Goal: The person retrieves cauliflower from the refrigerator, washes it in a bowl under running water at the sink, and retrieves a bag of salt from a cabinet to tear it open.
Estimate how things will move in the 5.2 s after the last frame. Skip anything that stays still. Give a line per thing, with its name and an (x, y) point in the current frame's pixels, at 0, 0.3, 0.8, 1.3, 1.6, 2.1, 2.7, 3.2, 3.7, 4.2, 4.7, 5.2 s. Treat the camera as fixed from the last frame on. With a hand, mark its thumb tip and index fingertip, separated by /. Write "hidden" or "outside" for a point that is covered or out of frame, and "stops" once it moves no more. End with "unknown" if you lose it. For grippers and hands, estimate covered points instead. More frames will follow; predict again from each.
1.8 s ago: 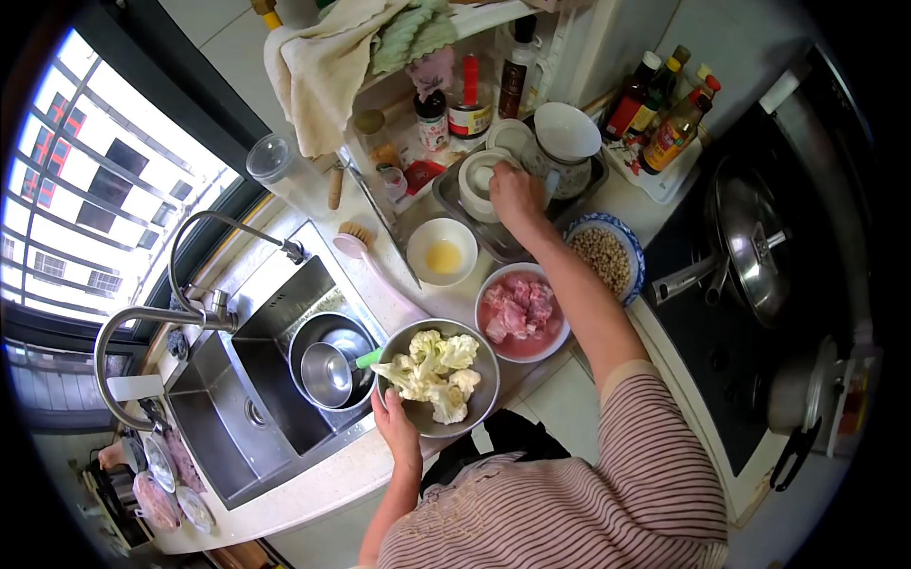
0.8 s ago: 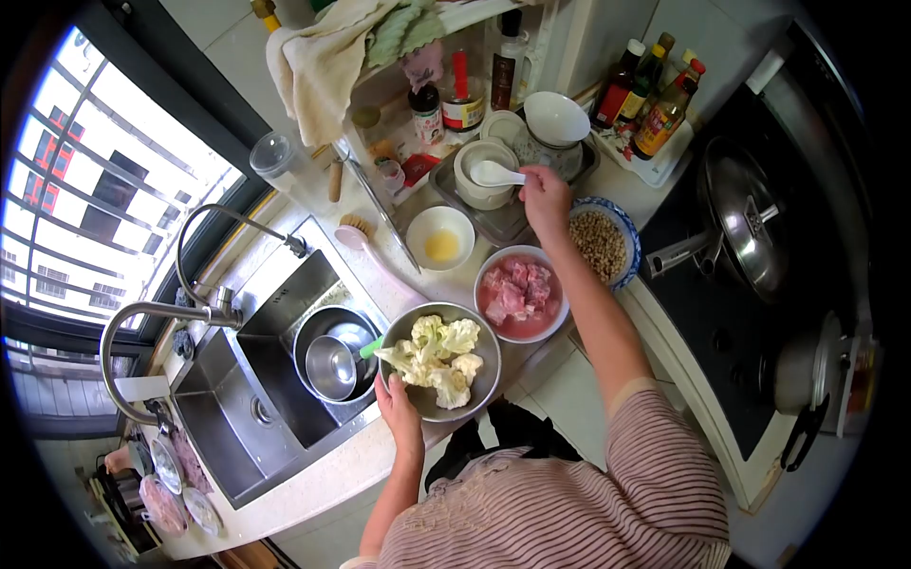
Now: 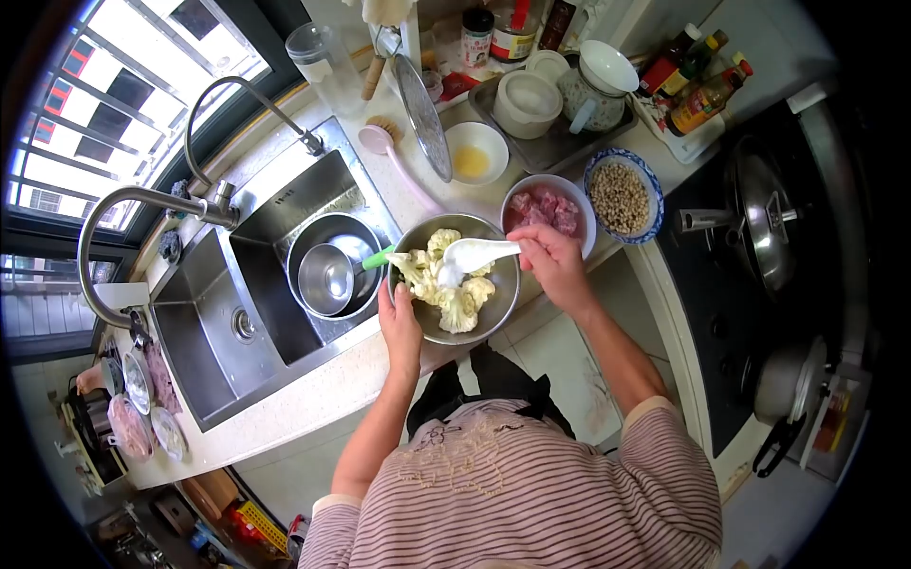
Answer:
white ceramic spoon: (478, 253) (483, 246) (535, 98) hidden hidden hidden hidden hidden hidden hidden hidden hidden
left hand: (401, 286)/(399, 273) (401, 286)/(395, 273) (400, 287)/(397, 274) (395, 280)/(379, 276) (396, 280)/(388, 267) (487, 362)/(482, 318) (638, 557)/(633, 556) outside outside (676, 564)/(674, 566) (709, 545)/(707, 545) (741, 517)/(740, 516)
right hand: (522, 245)/(510, 243) (526, 232)/(515, 233) (555, 95)/(551, 95) (559, 206)/(559, 197) (636, 376)/(636, 367) (651, 460)/(652, 453) outside outside outside (733, 524)/(735, 522) (712, 545)/(715, 543) (710, 545)/(712, 544)

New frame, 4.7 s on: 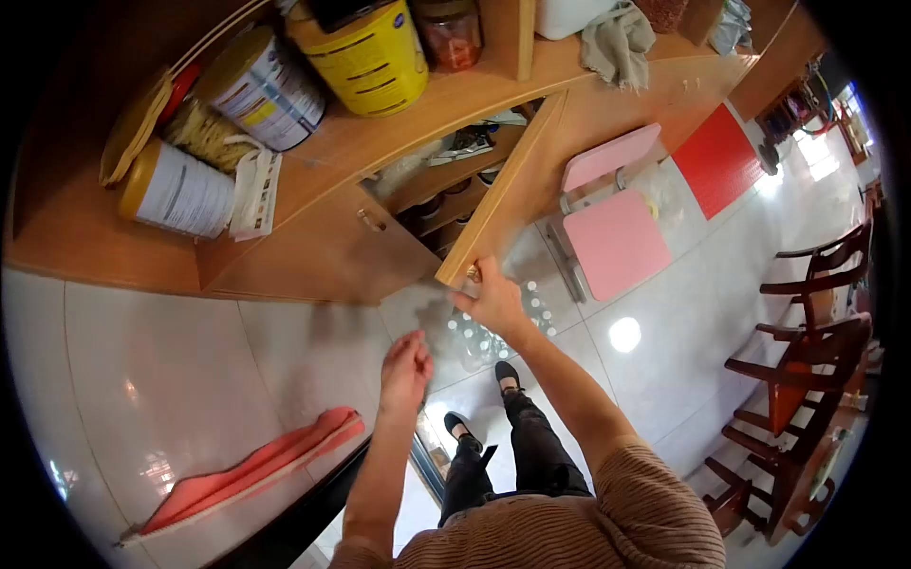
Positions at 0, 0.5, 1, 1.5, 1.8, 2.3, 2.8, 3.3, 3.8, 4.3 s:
wooden cabinet door: (507, 192) (500, 200) (496, 206) (488, 224) (482, 237) (486, 219) (509, 210) (481, 189) stops
white and purple salt bag: hidden hidden hidden hidden hidden hidden (409, 232) (367, 434) outside outside
left hand: (414, 337)/(418, 337) (437, 160)/(439, 162) (472, 104)/(476, 113) (449, 174)/(451, 171) (422, 170)/(426, 171) (405, 102)/(419, 96) (396, 265)/(393, 256) (346, 462)/(348, 443) outside outside
right hand: (455, 295)/(476, 265) (463, 295)/(477, 276) (463, 298)/(477, 280) (457, 291)/(473, 279) (455, 296)/(470, 284) (454, 292)/(471, 280) (448, 290)/(469, 273) (380, 374)/(371, 381) outside outside

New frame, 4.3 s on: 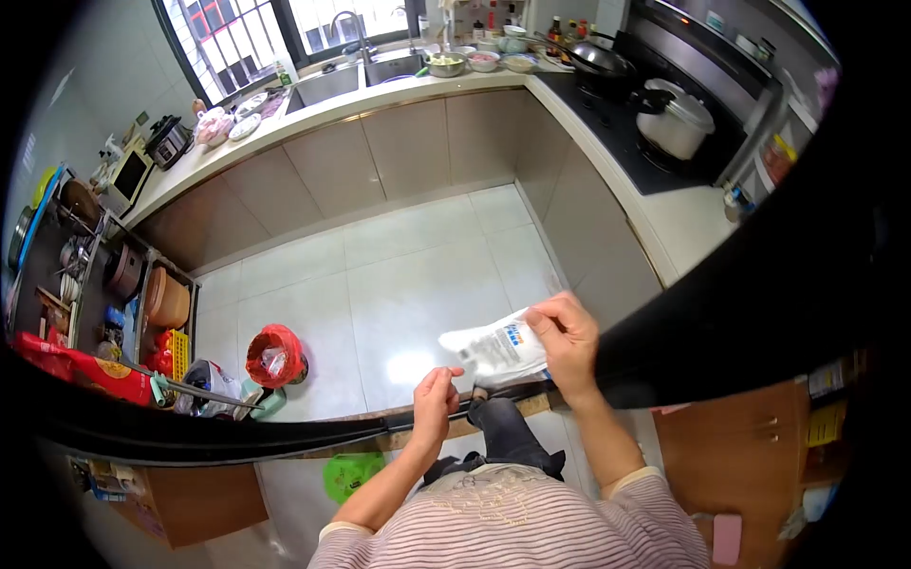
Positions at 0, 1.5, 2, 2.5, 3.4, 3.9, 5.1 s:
white and purple salt bag: (498, 349) (385, 51) (387, 63) (382, 64) (378, 72) stops
left hand: (445, 370)/(460, 375) (382, 59)/(389, 52) (381, 57)/(383, 58) (380, 58)/(381, 58) (381, 65)/(381, 69) stops
right hand: (530, 314)/(533, 316) (386, 45)/(388, 45) (394, 59)/(396, 60) (391, 58)/(392, 58) (381, 60)/(382, 60) stops

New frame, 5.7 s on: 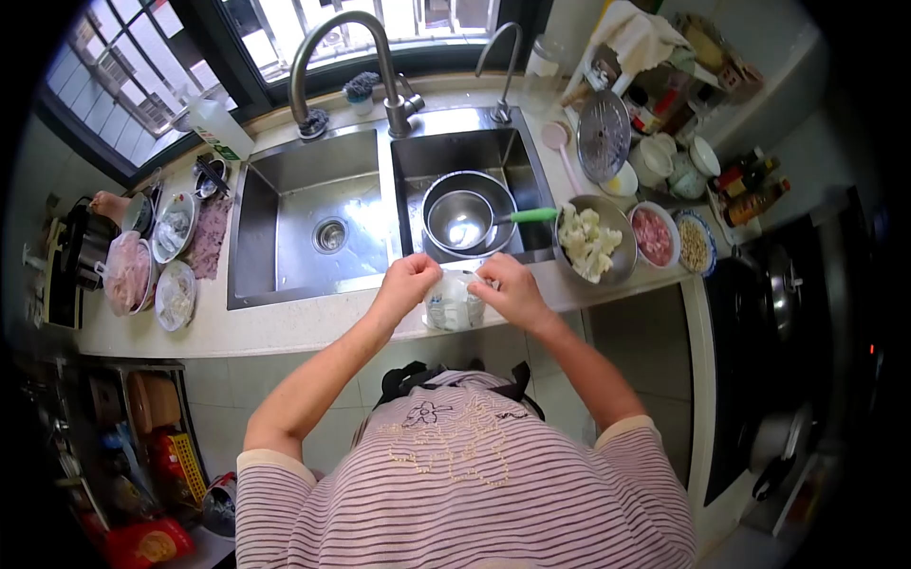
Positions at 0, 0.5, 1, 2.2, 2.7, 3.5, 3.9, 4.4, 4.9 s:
white and purple salt bag: (453, 302) (476, 307) (460, 318) (467, 333) (467, 322) (464, 336) (475, 318) (469, 326) (482, 304)
left hand: (439, 270)/(439, 277) (474, 285)/(470, 276) (465, 286)/(460, 289) (475, 305)/(472, 305) (465, 300)/(470, 299) (467, 299)/(467, 298) (473, 299)/(466, 298) (472, 292)/(467, 294) (479, 291)/(474, 290)
right hand: (476, 286)/(482, 278) (483, 282)/(483, 280) (478, 295)/(481, 289) (474, 297)/(479, 296) (471, 286)/(467, 288) (477, 291)/(482, 294) (484, 290)/(481, 292) (476, 295)/(481, 295) (493, 274)/(487, 275)

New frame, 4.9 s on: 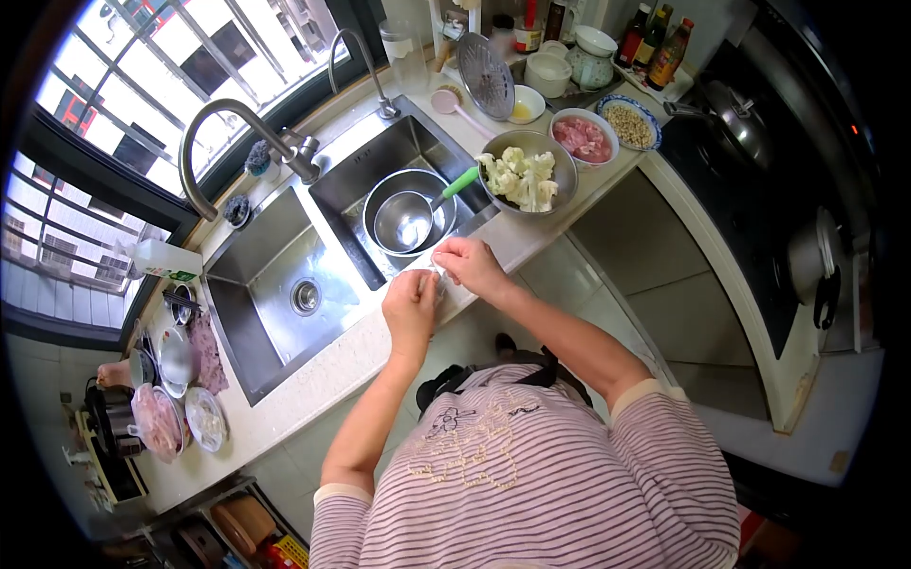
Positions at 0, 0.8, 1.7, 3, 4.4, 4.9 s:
white and purple salt bag: (443, 289) (431, 289) (572, 248) (604, 167) (578, 166) (574, 163)
left hand: (434, 279)/(428, 280) (433, 270)/(428, 266) (566, 213)/(555, 205) (594, 169)/(592, 172) (556, 168)/(565, 163) (548, 163)/(561, 161)
right hand: (438, 257)/(435, 260) (474, 184)/(465, 181) (545, 267)/(582, 230) (612, 169)/(607, 154) (576, 162)/(582, 149) (571, 160)/(579, 145)

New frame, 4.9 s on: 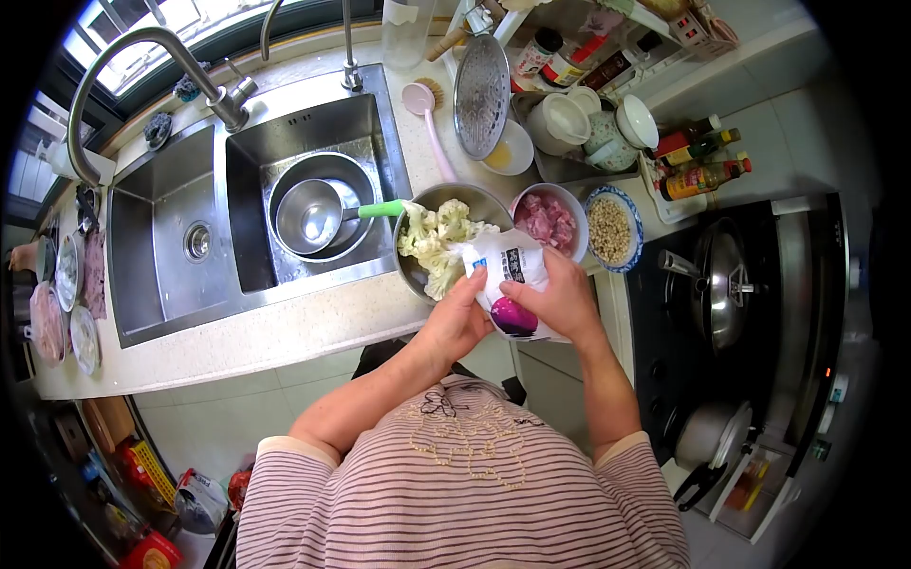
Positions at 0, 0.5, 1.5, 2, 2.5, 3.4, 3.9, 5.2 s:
white and purple salt bag: (510, 284) (537, 283) (610, 136) (598, 131) (601, 127) (601, 116) stops
left hand: (480, 267)/(499, 264) (522, 296)/(526, 270) (594, 133)/(605, 141) (579, 130)/(593, 138) (579, 112)/(601, 129) (589, 108)/(608, 119) (586, 108)/(611, 117) (588, 111)/(618, 120)
right hand: (506, 287)/(529, 267) (541, 297)/(544, 272) (615, 118)/(618, 126) (597, 107)/(608, 121) (595, 103)/(604, 111) (592, 96)/(599, 102) stops

